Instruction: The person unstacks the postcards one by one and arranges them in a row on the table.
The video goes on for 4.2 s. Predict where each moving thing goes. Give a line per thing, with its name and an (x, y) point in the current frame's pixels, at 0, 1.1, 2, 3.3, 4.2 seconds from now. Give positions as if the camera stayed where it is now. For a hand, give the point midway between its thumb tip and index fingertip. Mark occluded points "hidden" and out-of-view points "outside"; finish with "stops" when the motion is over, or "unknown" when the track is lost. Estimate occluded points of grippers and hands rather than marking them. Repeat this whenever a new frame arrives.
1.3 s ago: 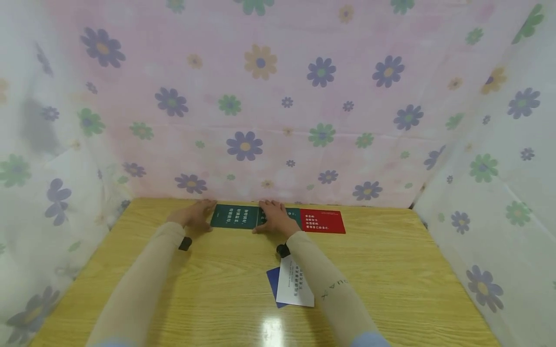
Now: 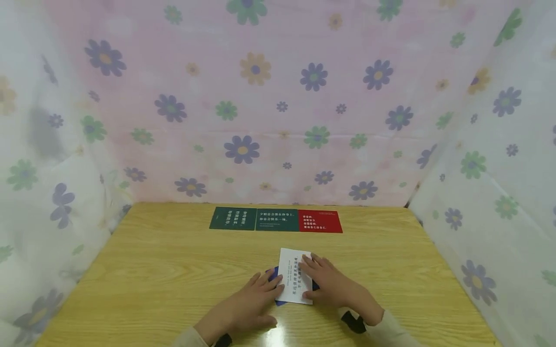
white postcard: (295, 276) (289, 289) (287, 301) stops
left hand: (277, 306) (266, 297) (260, 306) (253, 306) (255, 304)
right hand: (294, 280) (288, 300) (298, 323) (303, 299) (304, 299)

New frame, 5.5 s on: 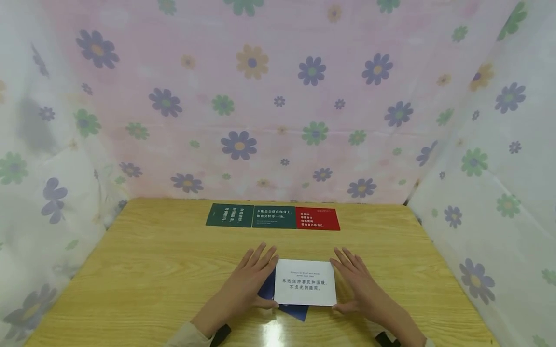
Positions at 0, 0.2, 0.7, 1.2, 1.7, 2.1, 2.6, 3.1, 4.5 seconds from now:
white postcard: (305, 282) (311, 281) (322, 276) (332, 259) (348, 234) (353, 221) (357, 221) stops
left hand: (274, 281) (279, 280) (291, 273) (304, 258) (323, 232) (329, 220) (333, 221) (336, 219) (275, 261)
right hand: (326, 283) (330, 282) (340, 278) (349, 260) (362, 236) (366, 224) (369, 223) (371, 220) (320, 265)

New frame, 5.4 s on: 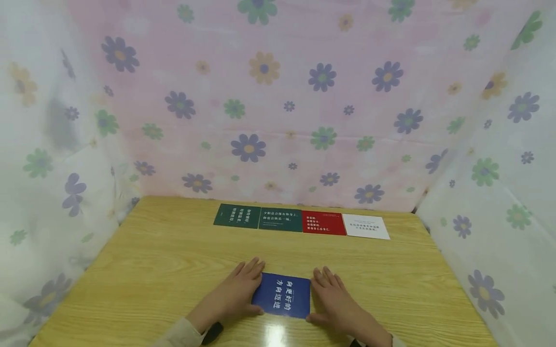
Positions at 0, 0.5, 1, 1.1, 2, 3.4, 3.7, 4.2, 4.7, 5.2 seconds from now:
blue postcard: (281, 295) (280, 296) (281, 293) (281, 293) (281, 292) (279, 281) (274, 274) (263, 267) (255, 265) (242, 264)
left hand: (260, 293) (255, 293) (254, 291) (254, 292) (255, 289) (252, 279) (246, 273) (236, 267) (228, 264) (216, 263)
right hand: (302, 300) (300, 299) (301, 296) (301, 295) (300, 294) (299, 285) (295, 276) (284, 269) (276, 266) (263, 264)

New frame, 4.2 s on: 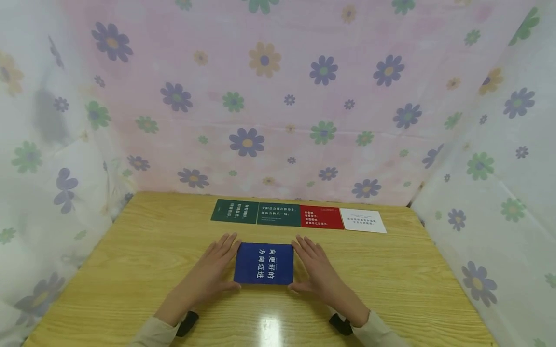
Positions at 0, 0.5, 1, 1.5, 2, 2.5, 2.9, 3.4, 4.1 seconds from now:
blue postcard: (264, 263) (256, 261) (242, 260) (232, 258) (219, 252) (207, 242) (198, 228) (194, 213) (190, 205)
left hand: (235, 263) (228, 260) (215, 260) (205, 258) (193, 253) (182, 243) (173, 230) (168, 215) (166, 205)
right hand: (284, 264) (276, 262) (262, 260) (252, 257) (239, 251) (225, 239) (216, 227) (209, 213) (204, 207)

